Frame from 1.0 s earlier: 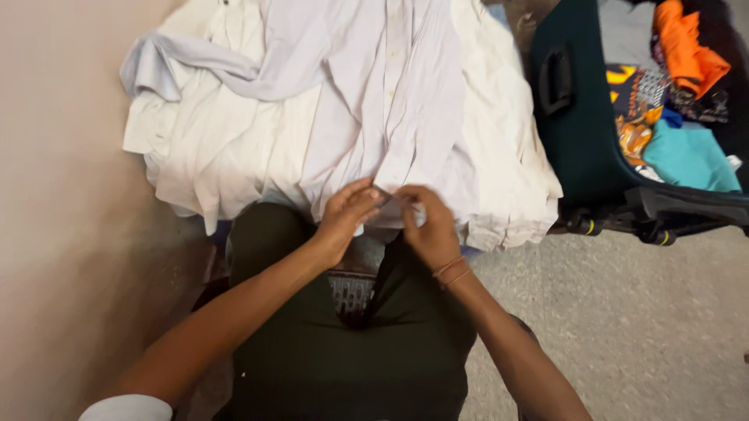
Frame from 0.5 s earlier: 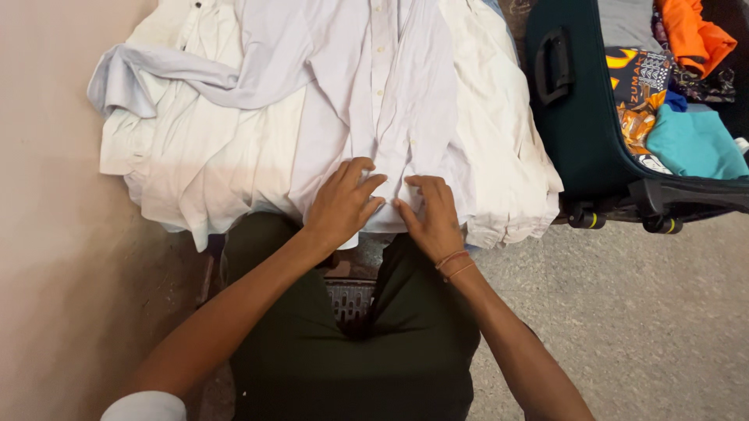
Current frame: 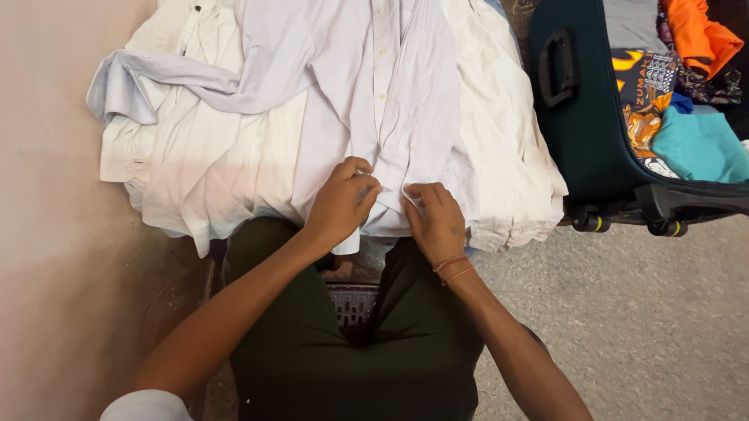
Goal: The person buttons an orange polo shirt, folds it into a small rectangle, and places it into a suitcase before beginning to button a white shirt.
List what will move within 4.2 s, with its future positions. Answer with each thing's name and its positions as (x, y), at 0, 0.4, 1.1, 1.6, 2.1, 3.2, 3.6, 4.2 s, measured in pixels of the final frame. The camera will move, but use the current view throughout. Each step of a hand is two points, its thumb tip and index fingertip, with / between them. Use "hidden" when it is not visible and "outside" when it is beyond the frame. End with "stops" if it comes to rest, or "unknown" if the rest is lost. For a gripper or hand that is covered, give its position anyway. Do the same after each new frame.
pale lavender-white button-up shirt: (370, 109) (368, 110) (359, 105) (354, 106) (352, 106) (355, 106) (355, 107) (363, 109)
left hand: (380, 192)/(377, 187) (379, 179)/(379, 174) (386, 190)/(394, 185) (383, 189)/(389, 191) (384, 193)/(388, 192) (376, 214)/(387, 201) (376, 243)/(374, 227) (392, 170)/(381, 169)
right hand: (406, 203)/(409, 192) (403, 210)/(399, 202) (399, 208)/(395, 197) (396, 203)/(394, 204) (398, 202)/(393, 204) (394, 215)/(397, 191) (400, 199)/(405, 171) (398, 199)/(415, 165)

